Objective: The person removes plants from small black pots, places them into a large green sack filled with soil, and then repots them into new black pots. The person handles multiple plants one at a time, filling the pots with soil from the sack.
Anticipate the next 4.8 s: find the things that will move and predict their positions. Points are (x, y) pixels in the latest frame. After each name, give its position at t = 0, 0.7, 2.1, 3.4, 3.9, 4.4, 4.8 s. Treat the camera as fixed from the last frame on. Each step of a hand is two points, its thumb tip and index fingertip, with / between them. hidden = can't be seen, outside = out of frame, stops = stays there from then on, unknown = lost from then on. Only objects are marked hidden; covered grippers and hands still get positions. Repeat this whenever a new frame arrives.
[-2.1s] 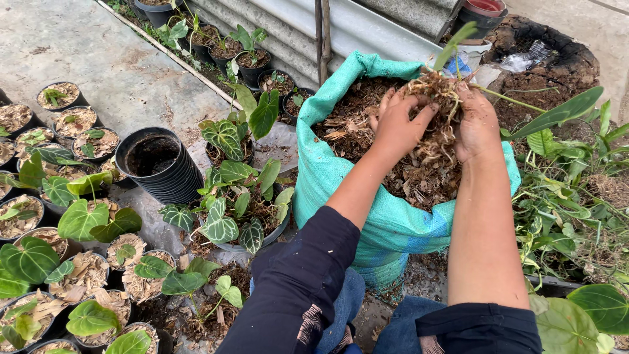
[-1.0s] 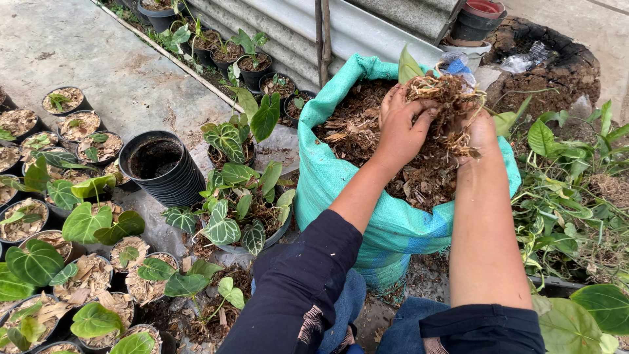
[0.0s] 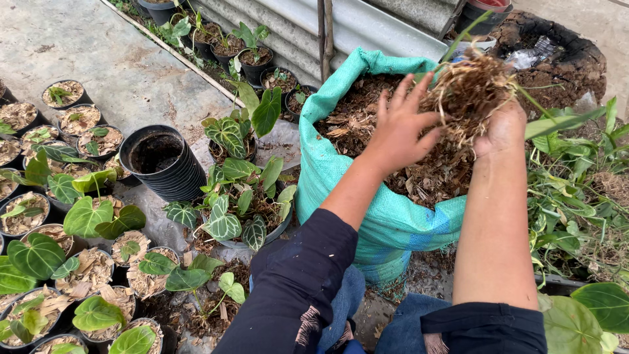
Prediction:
anthurium plant with exposed roots: (477, 90) (513, 85) (354, 202) outside outside outside outside
left hand: (441, 134)/(440, 124) (432, 159)/(434, 142) (371, 154)/(362, 120) (153, 343)/(143, 337) outside outside outside
right hand: (498, 78)/(488, 72) (540, 66)/(533, 56) (388, 158)/(376, 139) unknown

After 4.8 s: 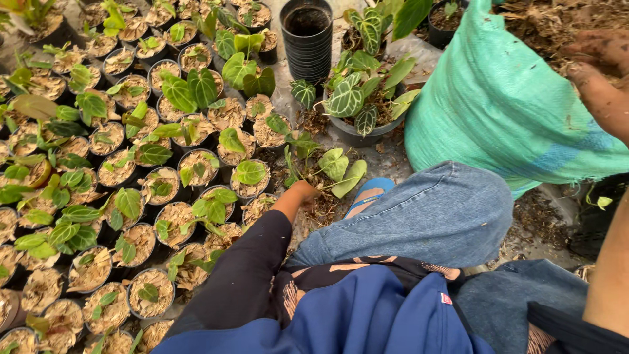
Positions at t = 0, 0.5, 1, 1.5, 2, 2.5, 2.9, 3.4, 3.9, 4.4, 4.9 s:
anthurium plant with exposed roots: (322, 179) (342, 173) hidden hidden hidden hidden hidden hidden hidden hidden hidden
left hand: (326, 191)/(318, 198) (473, 41)/(464, 34) outside outside outside outside (516, 60)/(530, 51) (562, 111)/(592, 91) (627, 11)/outside outside outside
right hand: (554, 63)/(558, 48) outside (560, 11)/outside outside outside (527, 3)/outside (531, 68)/(534, 41) (611, 23)/outside outside outside outside

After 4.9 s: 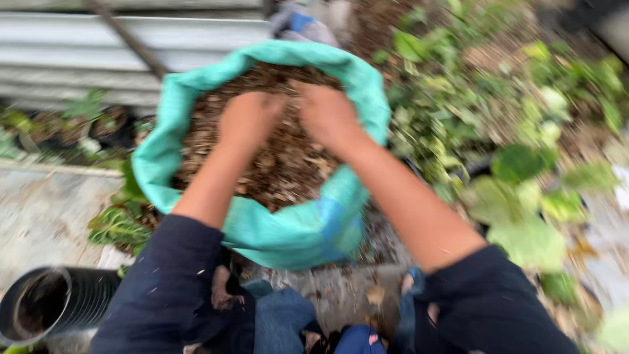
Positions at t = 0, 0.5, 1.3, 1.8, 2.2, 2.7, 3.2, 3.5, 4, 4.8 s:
anthurium plant with large veined leaves: hidden outside outside outside (587, 304) (324, 10) (290, 58) (320, 70) (357, 74) (327, 178)
small black plastic pot: hidden outside outside outside (532, 316) (298, 93) (267, 131) (286, 128) (250, 138) (278, 161)
left hand: (281, 98)/(273, 108) (307, 105)/(274, 79) (602, 220)/(582, 188) (522, 201)/(521, 178) (308, 148)/(326, 126) (233, 122)/(276, 109) (211, 136)/(261, 120) (227, 139)/(260, 128) (215, 163)/(176, 145) (251, 162)/(218, 131)
right hand: (300, 93)/(296, 77) (336, 162)/(328, 137) outside outside unknown

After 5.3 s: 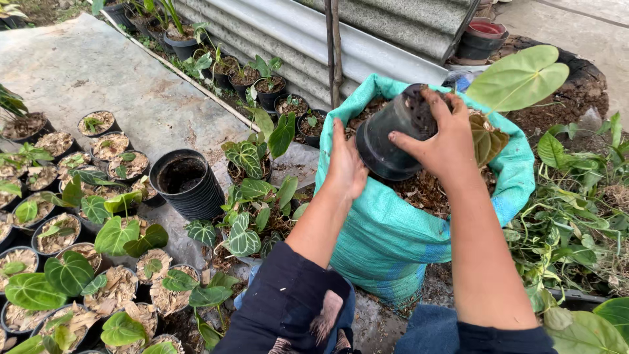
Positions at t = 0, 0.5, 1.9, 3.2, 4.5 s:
small black plastic pot: (398, 133) (429, 99) (403, 124) (415, 118) (415, 113)
left hand: (336, 118)/(366, 121) (360, 123)/(358, 116) (366, 149)/(366, 107) (369, 151)/(370, 97) (368, 151)/(374, 98)
right hand: (397, 140)/(430, 88) (447, 96)/(472, 67) (378, 118)/(382, 121) (399, 120)/(410, 101) (391, 110)/(389, 92)

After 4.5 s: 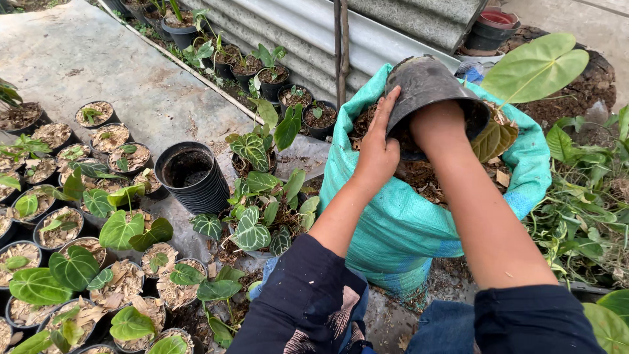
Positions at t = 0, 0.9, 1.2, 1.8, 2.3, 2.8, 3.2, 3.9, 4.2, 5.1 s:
small black plastic pot: (432, 103) (434, 104) (437, 100) (433, 102) (415, 93) (416, 88) (411, 104) (407, 112) (413, 118) (409, 104)
left hand: (387, 143)/(395, 88) (389, 144)/(397, 88) (387, 140)/(400, 86) (389, 143)/(407, 91) (375, 132)/(376, 79) (390, 127)/(379, 75) (386, 127)/(389, 73) (376, 125)/(391, 79) (376, 140)/(394, 94) (375, 139)/(401, 94)
right hand: (408, 100)/(407, 82) (407, 114)/(407, 99) (409, 105)/(410, 79) (419, 109)/(416, 89) (418, 164)/(401, 142) (418, 147)/(418, 135) (424, 150)/(422, 136) (421, 145)/(412, 126) (399, 128)/(392, 115) (410, 157)/(397, 150)

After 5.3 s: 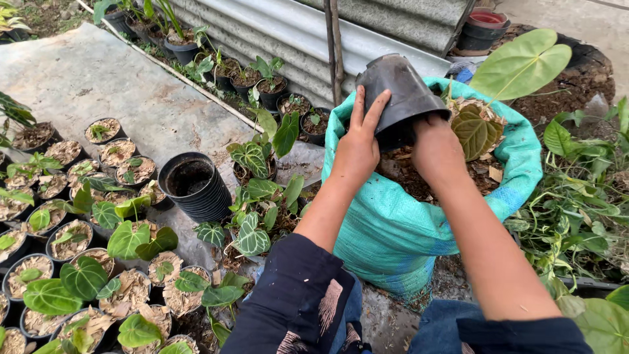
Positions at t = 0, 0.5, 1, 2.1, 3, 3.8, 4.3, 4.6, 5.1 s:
anthurium plant with large veined leaves: (480, 116) (480, 116) (480, 116) (480, 116) (484, 104) (473, 104) (490, 101) (474, 101) (448, 105)
small black plastic pot: (401, 98) (418, 95) (319, 66) (189, 179) stops
left hand: (367, 138)/(386, 93) (380, 140)/(394, 93) (294, 111)/(259, 75) (205, 126)/(189, 110) (448, 153)/(426, 143) (422, 128)/(403, 106) (430, 146)/(433, 126) (465, 128)/(466, 111) (453, 111)/(436, 95)
right hand: (420, 138)/(413, 127) (407, 151)/(404, 140) (423, 159)/(427, 149) (506, 145)/(493, 133) (479, 114)/(483, 108) (467, 115)/(467, 106) (495, 106)/(502, 100) (479, 115)/(480, 107) (475, 146)/(475, 130)

